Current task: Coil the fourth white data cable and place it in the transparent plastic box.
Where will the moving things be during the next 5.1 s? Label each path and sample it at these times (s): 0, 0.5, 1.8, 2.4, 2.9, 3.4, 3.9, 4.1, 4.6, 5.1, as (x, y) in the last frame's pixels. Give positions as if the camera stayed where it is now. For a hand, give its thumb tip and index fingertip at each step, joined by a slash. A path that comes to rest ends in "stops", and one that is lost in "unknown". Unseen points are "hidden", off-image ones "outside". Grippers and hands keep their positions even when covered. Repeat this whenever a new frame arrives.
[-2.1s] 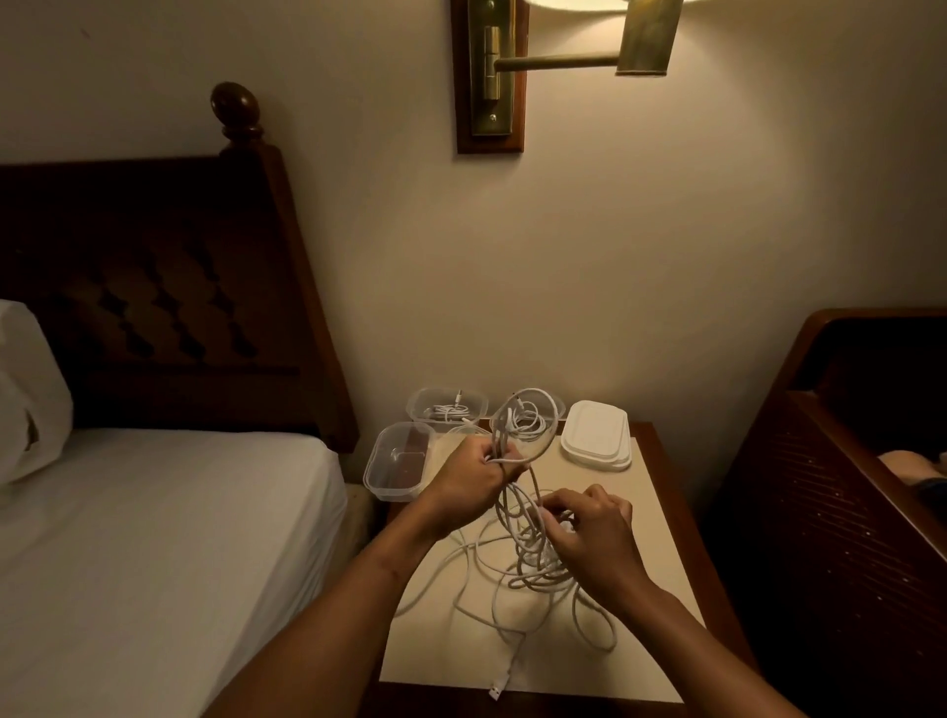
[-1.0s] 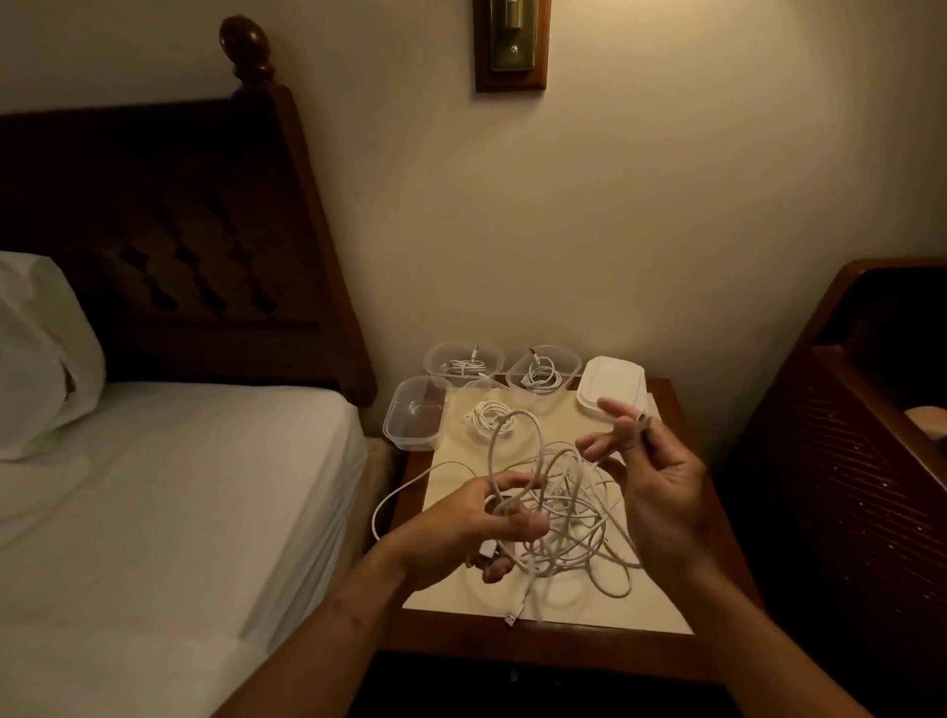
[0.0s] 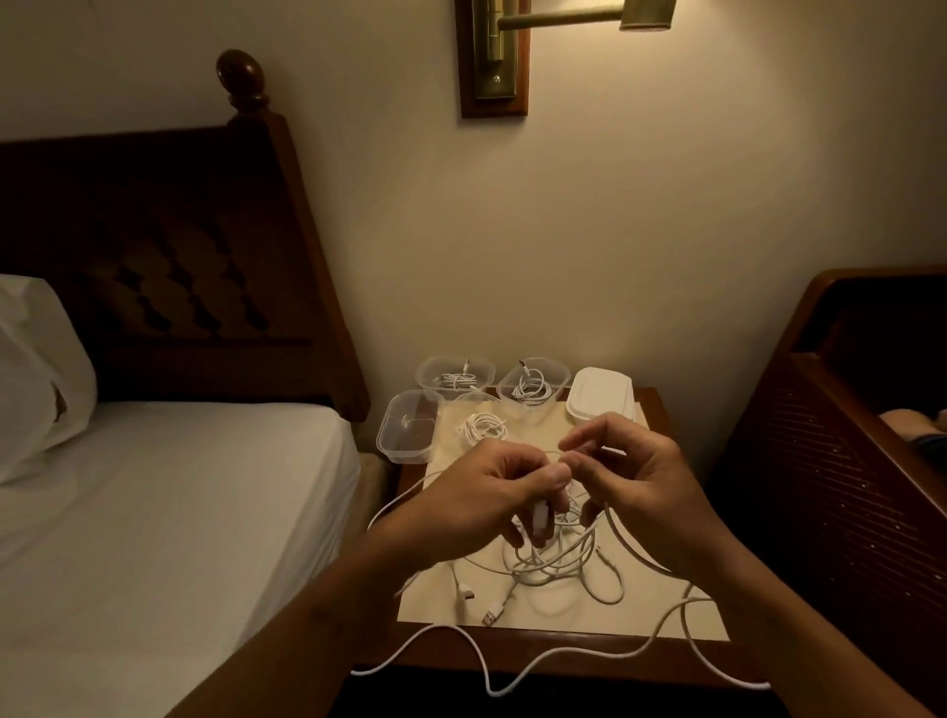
white data cable: (599, 540) (594, 533) (534, 480) (541, 489) (538, 508) (520, 506) (554, 510) (518, 510) (497, 383) (537, 448)
left hand: (560, 458)/(564, 498) (501, 488)/(522, 495) (544, 432)/(588, 401) (558, 437)/(580, 407) (566, 469)/(562, 567) (551, 495)/(539, 526) (562, 508)/(508, 524) (557, 493)/(530, 537) (503, 316)/(555, 314) (565, 407)/(560, 451)
right hand: (569, 464)/(565, 446) (604, 472)/(578, 488) (543, 457)/(523, 460) (541, 525)/(521, 510) (566, 496)/(557, 483) (551, 482)/(555, 404) (594, 408)/(574, 386) (614, 399)/(590, 379) (540, 497)/(510, 480) (542, 467)/(533, 472)

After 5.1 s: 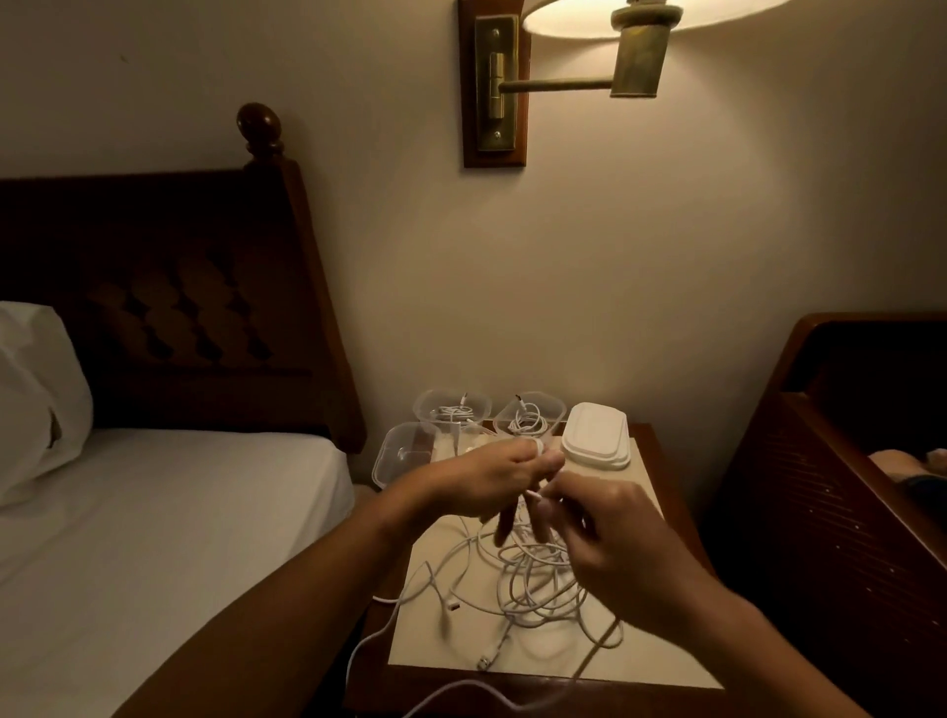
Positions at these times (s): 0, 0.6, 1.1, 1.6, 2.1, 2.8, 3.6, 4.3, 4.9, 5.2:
white data cable: (533, 486) (530, 489) (533, 459) (489, 491) (510, 474) (524, 457) (527, 472) (546, 389) (537, 462) (532, 464)
left hand: (560, 445)/(555, 488) (546, 423)/(571, 484) (564, 403)/(575, 446) (522, 445)/(508, 510) (537, 424)/(519, 486) (554, 405)/(564, 451) (548, 414)/(554, 471) (544, 322)/(580, 358) (564, 418)/(544, 485) (558, 417)/(538, 485)
right hand: (537, 505)/(528, 510) (561, 470)/(539, 474) (514, 522)/(503, 531) (520, 493)/(501, 498) (548, 434)/(536, 425) (516, 524)/(509, 536) (559, 473)/(535, 466) (571, 474)/(556, 478) (566, 449)/(574, 442) (581, 413)/(577, 409)

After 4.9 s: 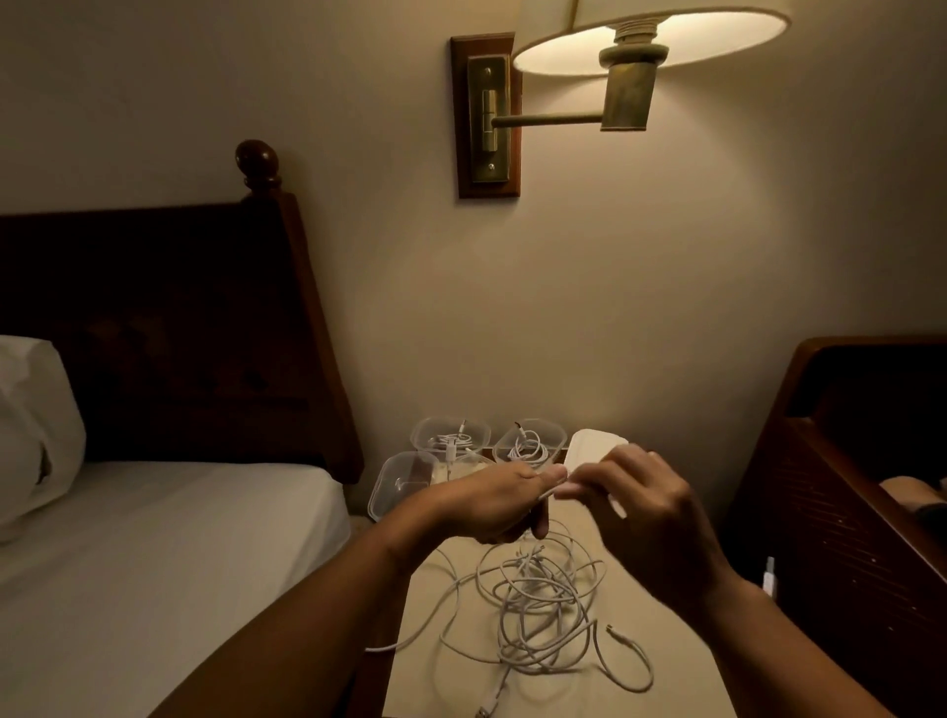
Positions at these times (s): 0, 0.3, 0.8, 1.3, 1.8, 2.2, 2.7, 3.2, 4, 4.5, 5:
white data cable: (536, 500) (530, 504) (506, 473) (514, 528) (527, 519) (558, 506) stops
left hand: (563, 454)/(544, 525) (556, 454)/(537, 528) (500, 397)/(511, 451) (549, 439)/(563, 537) (547, 428)/(571, 531) (540, 461)/(560, 490) (537, 469)/(545, 492) (533, 473)/(542, 486) (535, 460)/(545, 476) (536, 463)/(539, 475) (535, 472)/(537, 479)
right hand: (565, 487)/(573, 479) (581, 450)/(576, 444) (514, 552)/(503, 553) (543, 518)/(536, 510) (558, 493)/(544, 484) (588, 480)/(581, 464) (589, 480)/(573, 480) (589, 481)/(573, 479) (618, 488)/(593, 470) (582, 478)/(563, 464) (551, 521)/(538, 483)

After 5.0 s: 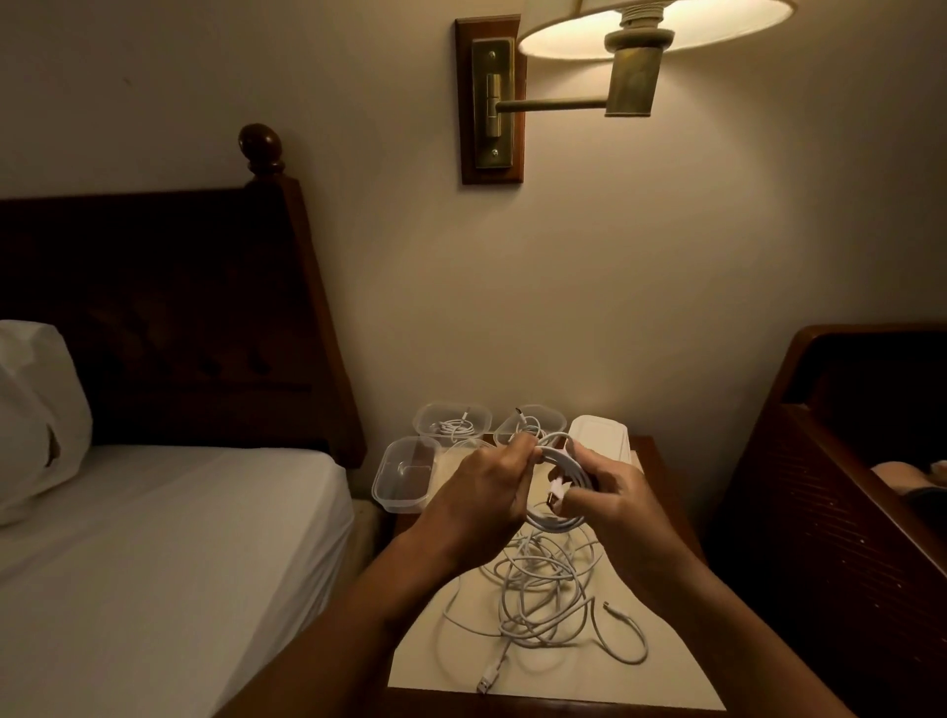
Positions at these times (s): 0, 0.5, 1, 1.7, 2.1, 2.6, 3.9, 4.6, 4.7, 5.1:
white data cable: (556, 486) (560, 480) (550, 473) (538, 480) (552, 472) (555, 474) (550, 476) (555, 499) stops
left hand: (537, 452)/(539, 459) (538, 442)/(539, 454) (532, 439)/(535, 454) (516, 442)/(530, 457) (535, 430)/(538, 440) (542, 437)/(537, 450) (535, 437)/(548, 452) (557, 449)/(560, 474) (551, 444)/(558, 475) (510, 451)/(513, 472)
right hand: (553, 499)/(540, 464) (550, 477)/(582, 410) (556, 471)/(559, 463) (598, 445)/(595, 434) (571, 475)/(563, 454) (570, 453)/(547, 456) (574, 483)/(588, 498) (570, 458)/(560, 469) (574, 463)/(567, 473) (566, 470)/(570, 477)

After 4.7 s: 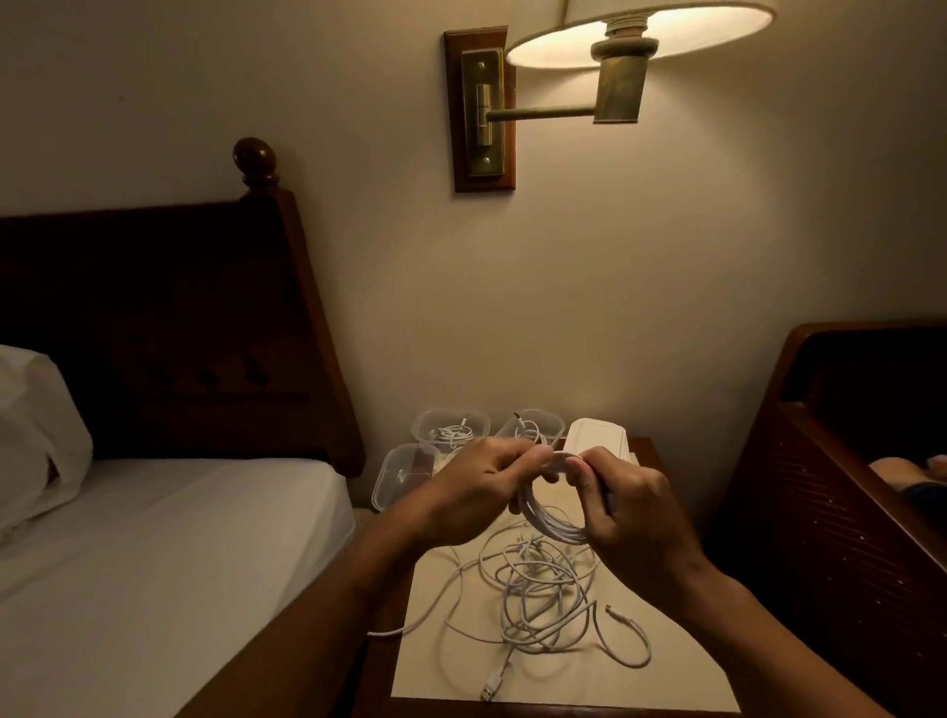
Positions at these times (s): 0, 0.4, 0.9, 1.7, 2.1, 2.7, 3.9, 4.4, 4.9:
white data cable: (556, 499) (559, 501) (548, 492) (546, 499) (545, 502) (555, 498) (545, 507) (544, 514) (536, 517)
left hand: (547, 449)/(555, 479) (507, 456)/(510, 477) (535, 471)/(533, 472) (556, 472)/(549, 483) (536, 481)/(535, 497) (547, 478)/(557, 494) (480, 496)/(507, 490) (482, 506)/(508, 495) (491, 507)/(509, 495)
right hand: (570, 467)/(564, 477) (563, 474)/(567, 481) (559, 488)/(564, 483) (564, 468)/(545, 471) (556, 477)/(553, 493) (561, 468)/(548, 487) (573, 496)/(560, 509) (573, 496)/(559, 519) (560, 499)/(547, 511)

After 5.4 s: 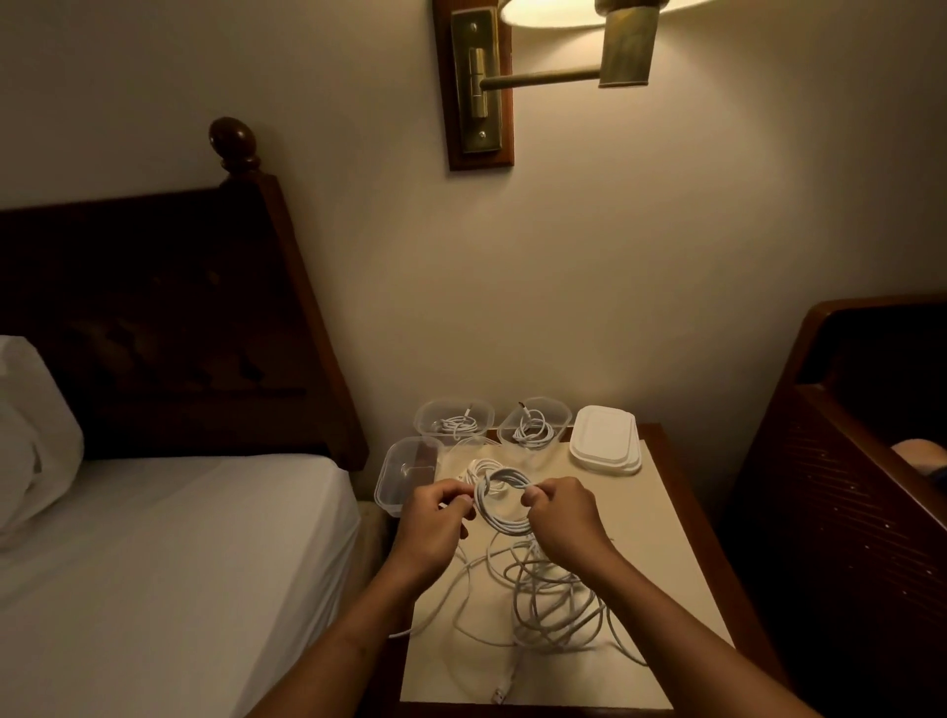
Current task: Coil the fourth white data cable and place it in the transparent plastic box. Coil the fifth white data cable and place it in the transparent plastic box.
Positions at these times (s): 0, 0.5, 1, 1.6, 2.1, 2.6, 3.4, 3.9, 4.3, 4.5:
white data cable: (505, 499) (460, 461) (407, 467) (411, 480) stops
white data cable: (552, 595) (552, 595) (552, 595) (552, 595) (552, 595) (546, 582) (580, 562) (582, 532) (583, 492) (578, 478)
left hand: (465, 491)/(484, 493) (435, 548)/(403, 521) (442, 553)/(412, 524) (444, 558)/(412, 529) (441, 558)/(413, 529) (461, 546)/(459, 517) (549, 378)/(557, 398) (468, 344)/(469, 351) (596, 434)/(593, 448) (567, 382)/(580, 400)
right hand: (535, 487)/(523, 501) (476, 448)/(481, 469) (414, 453)/(422, 448) (407, 472)/(418, 457) (446, 464)/(452, 463) (534, 536)/(538, 539) (612, 509)/(619, 466) (613, 447)/(598, 452) (602, 384)/(589, 373) (571, 448)/(567, 432)

